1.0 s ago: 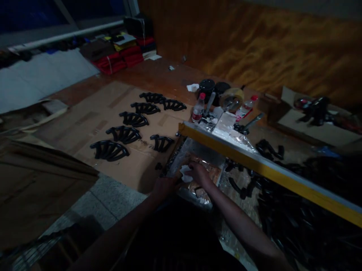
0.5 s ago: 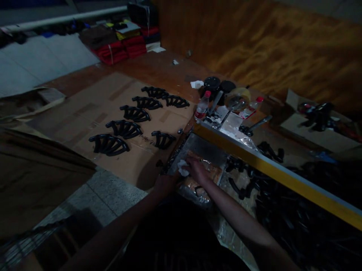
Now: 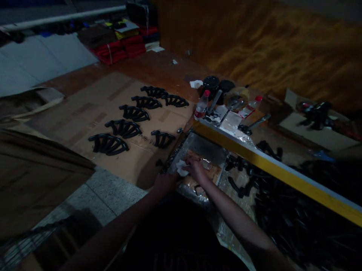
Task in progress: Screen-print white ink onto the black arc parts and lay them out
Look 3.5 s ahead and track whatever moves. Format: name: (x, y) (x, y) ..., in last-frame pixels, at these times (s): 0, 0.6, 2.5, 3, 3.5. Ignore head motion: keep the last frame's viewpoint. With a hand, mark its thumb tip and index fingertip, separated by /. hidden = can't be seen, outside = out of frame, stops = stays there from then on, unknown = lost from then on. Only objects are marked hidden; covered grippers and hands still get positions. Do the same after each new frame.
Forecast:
yellow-edged screen printing frame: (248, 149) (248, 149) (248, 149) (248, 149) (214, 176)
left hand: (182, 182)/(178, 175) (183, 181)/(179, 175) (239, 206)/(239, 196) (195, 134)/(195, 142) (181, 152)/(188, 154)
right hand: (184, 167)/(186, 167) (183, 165)/(185, 166) (255, 158)/(257, 159) (221, 179)/(214, 169) (242, 169)/(239, 170)

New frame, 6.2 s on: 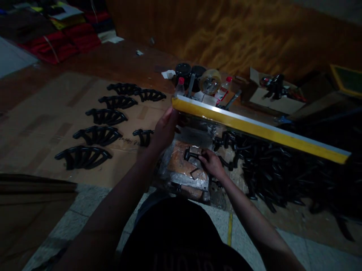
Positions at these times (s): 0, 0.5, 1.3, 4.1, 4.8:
yellow-edged screen printing frame: (232, 122) (234, 122) (236, 121) (281, 120) (237, 141)
ink-covered squeegee: (209, 107) (209, 107) (209, 107) (209, 107) (203, 115)
right hand: (200, 156)/(201, 156) (199, 157)/(201, 156) (198, 156)/(200, 157) (232, 109)/(228, 108) (205, 116)/(206, 104)

